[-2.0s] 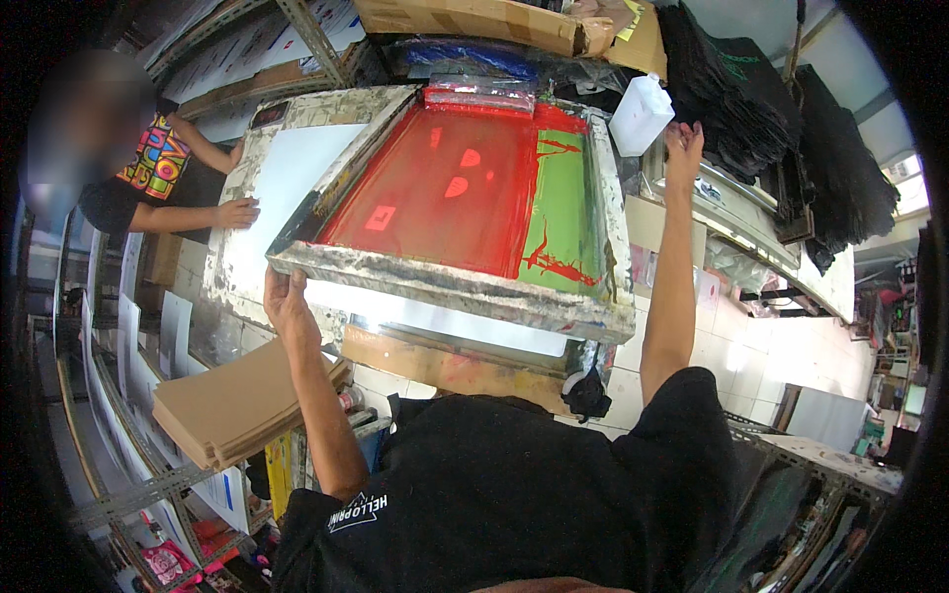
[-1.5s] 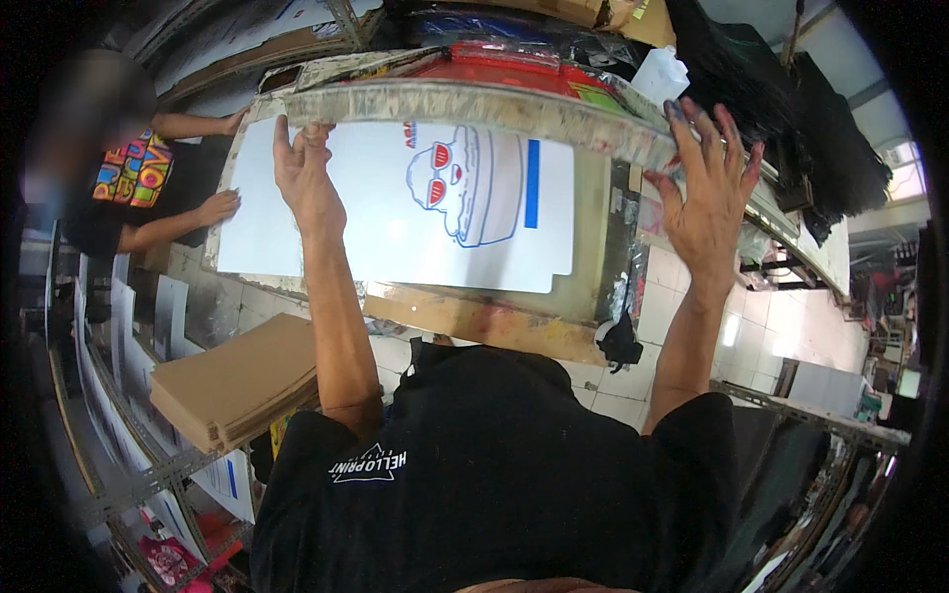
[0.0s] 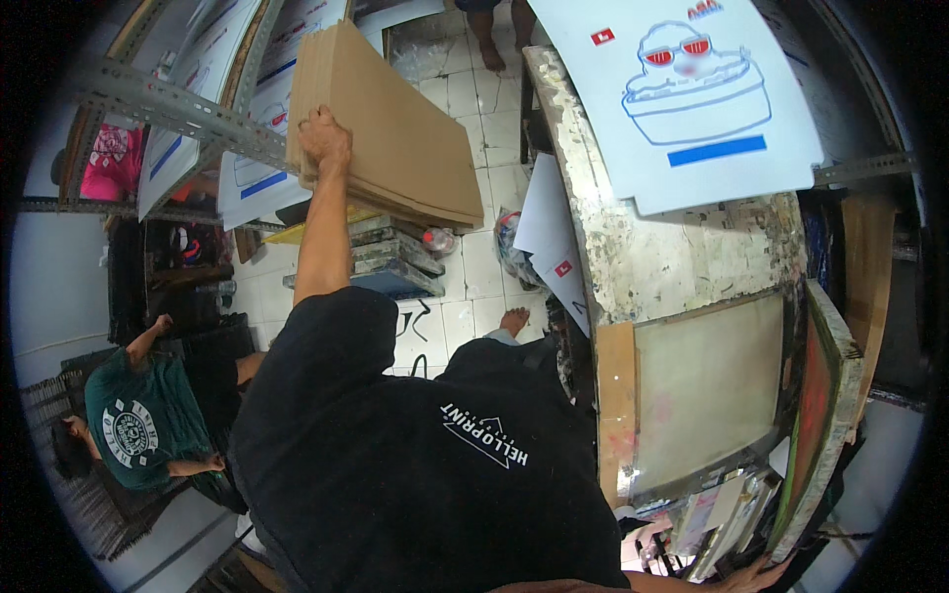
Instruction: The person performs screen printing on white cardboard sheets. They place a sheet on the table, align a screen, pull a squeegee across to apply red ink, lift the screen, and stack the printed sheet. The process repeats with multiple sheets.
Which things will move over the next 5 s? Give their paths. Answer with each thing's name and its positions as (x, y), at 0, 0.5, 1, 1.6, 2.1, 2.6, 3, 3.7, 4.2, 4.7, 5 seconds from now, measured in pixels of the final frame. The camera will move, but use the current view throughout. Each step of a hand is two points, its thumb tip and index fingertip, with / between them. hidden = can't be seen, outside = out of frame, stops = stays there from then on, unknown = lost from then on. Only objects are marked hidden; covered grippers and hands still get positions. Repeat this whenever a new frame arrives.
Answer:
red and green printing screen frame: (816, 420) (809, 420) (810, 421) (806, 416) (823, 421) (839, 429) (840, 437) (846, 422) (843, 439) (837, 463) (834, 487)
white cardboard sheet with cartoon print and brown back: hidden hidden (383, 132) (396, 101) (660, 45) (779, 472) (716, 385) (758, 377) (756, 382) (748, 385) (745, 391)
left hand: (336, 127)/(324, 111) (340, 141)/(323, 113) (361, 133)/(355, 109) (333, 87)/(323, 81) (547, 278)/(602, 249) (660, 428)/(683, 413) (689, 324)/(703, 265) (731, 323)/(749, 269) (732, 324)/(750, 272) (730, 325)/(749, 275) (730, 329)/(750, 280)
right hand: (780, 548)/(797, 551) (767, 551)/(787, 551) (767, 551)/(786, 552) (771, 545)/(791, 544) (781, 549)/(801, 549) (800, 545)/(818, 545) (799, 548)/(819, 549) (801, 552)/(821, 552) (806, 552)/(826, 550) (810, 545)/(829, 548) (808, 543)/(826, 550)

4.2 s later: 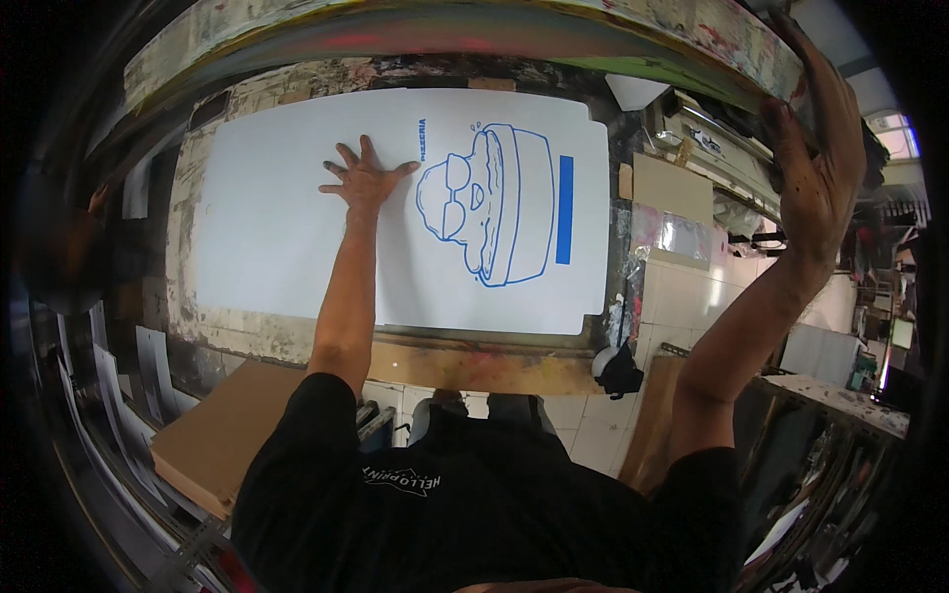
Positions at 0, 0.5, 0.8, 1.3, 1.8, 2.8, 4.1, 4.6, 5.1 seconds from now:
red and green printing screen frame: (460, 27) (494, 37) (541, 37) (701, 49) (719, 42) hidden hidden hidden (472, 69)
white cardboard sheet with cartoon print and brown back: (397, 208) (419, 207) (431, 208) (677, 230) (677, 230) (410, 212) (400, 218) (406, 229) (406, 229)
clear alignment film strip: (672, 236) (672, 236) (672, 236) (674, 242) (633, 229) (554, 207) stops
left hand: (416, 168)/(362, 139) (418, 169)/(367, 139) (422, 171)/(371, 139) (697, 197)/(695, 175) (774, 202)/(777, 193) (331, 316)/(281, 298) (335, 319)/(279, 304) (455, 238)/(421, 213) (506, 220)/(451, 204)
right hand: (776, 98)/(788, 35) (758, 85)/(784, 25) (747, 96)/(785, 34) (731, 70)/(770, 19) (757, 77)/(778, 34) unknown

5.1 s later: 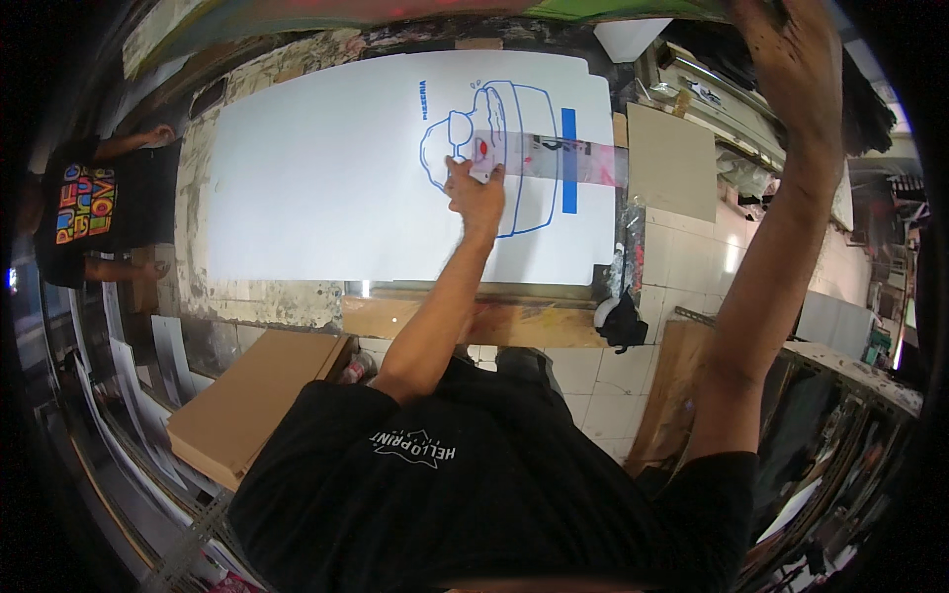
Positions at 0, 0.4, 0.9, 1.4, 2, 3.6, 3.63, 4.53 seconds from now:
red and green printing screen frame: (430, 9) outside (422, 81) (444, 164) (447, 148) (448, 145) (448, 147) (456, 156)
ink-stained squeegee: hidden hidden (428, 24) (428, 24) (453, 15) (529, 34) (517, 35) (492, 55)
clear alignment film strip: (549, 157) (655, 131) (657, 183) stops
left hand: (500, 170)/(446, 159) (672, 189)/(665, 125) (300, 207)/(258, 156) (395, 299)/(332, 281) (403, 291)/(343, 284) (408, 289)/(357, 273) (408, 289)/(357, 273) (419, 297)/(366, 281)

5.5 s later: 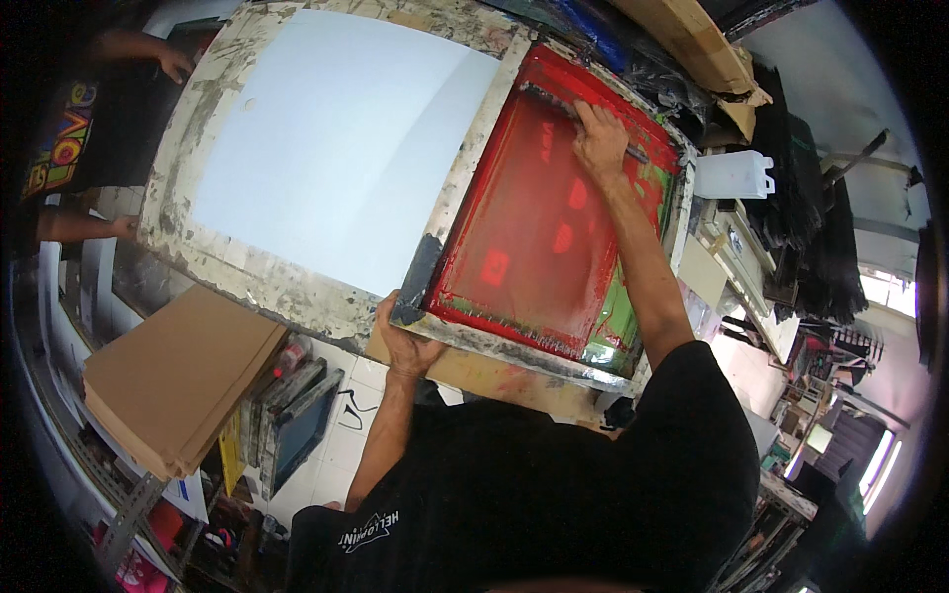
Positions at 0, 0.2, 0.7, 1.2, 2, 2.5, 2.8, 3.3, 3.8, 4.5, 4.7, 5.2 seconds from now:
red and green printing screen frame: (552, 215) (554, 217) (553, 216) (550, 214) (551, 217) (562, 203) (562, 213) (557, 222) (548, 215) (545, 218) (549, 216) (585, 230)
ink-stained squeegee: (584, 122) (597, 93) (600, 92) (598, 93) (605, 84) (553, 250) (530, 318) (532, 290) (553, 207) (592, 88) (588, 112) (572, 316)
left hand: (453, 328)/(395, 293) (453, 328)/(396, 291) (451, 328)/(397, 292) (451, 330)/(398, 293) (454, 331)/(396, 295) (454, 321)/(402, 280) (459, 320)/(403, 275) (454, 321)/(399, 279) (441, 316)/(400, 288) (440, 323)/(396, 290) (440, 326)/(396, 291) (467, 324)/(398, 278)
right hand: (586, 117)/(582, 95) (593, 97)/(590, 74) (596, 103)/(593, 77) (595, 101)/(591, 78) (599, 85)/(597, 63) (549, 254)/(547, 237) (524, 324)/(520, 300) (521, 307)/(518, 256) (542, 223)/(550, 175) (585, 84)/(588, 57) (578, 111)/(576, 86) (548, 325)/(560, 281)

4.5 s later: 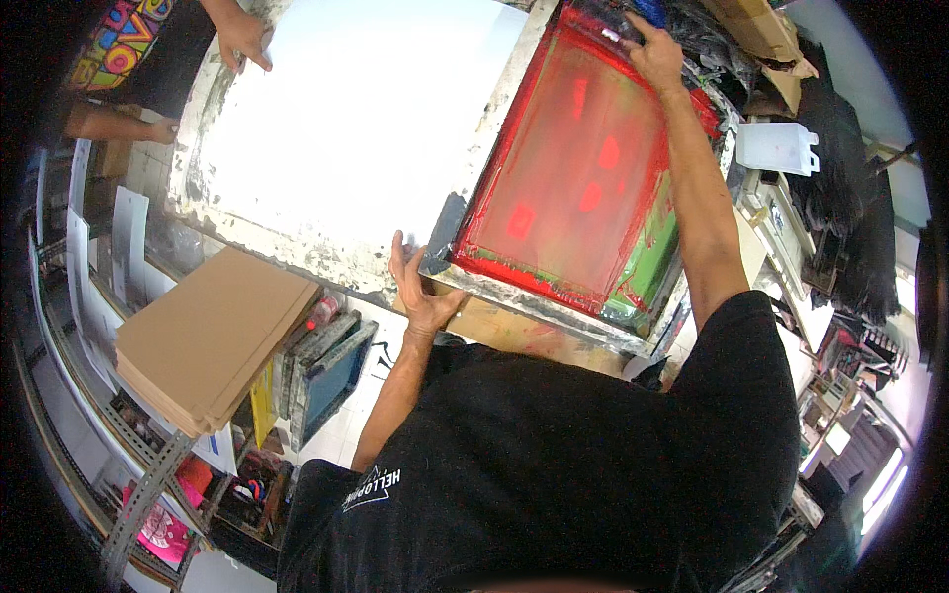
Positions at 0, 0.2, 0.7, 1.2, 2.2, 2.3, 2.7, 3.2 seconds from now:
red and green printing screen frame: (580, 175) (584, 174) (617, 190) (777, 183) (750, 50) (735, 41) (749, 34) (756, 37)
ink-stained squeegee: (630, 44) (626, 69) (600, 280) hidden hidden hidden hidden hidden
white cardboard sheet with cartoon print and brown back: hidden hidden hidden hidden (218, 329) (222, 332) (194, 350) (130, 490)
left hand: (469, 279)/(425, 245) (469, 282)/(424, 245) (492, 281)/(422, 233) (251, 246)/(188, 247) (190, 375)/(175, 371) (197, 371)/(181, 365) (182, 401)/(168, 399) (203, 525)/(185, 533)
right hand: (622, 40)/(625, 13) (615, 67)/(613, 41) (575, 287)/(587, 242) unknown

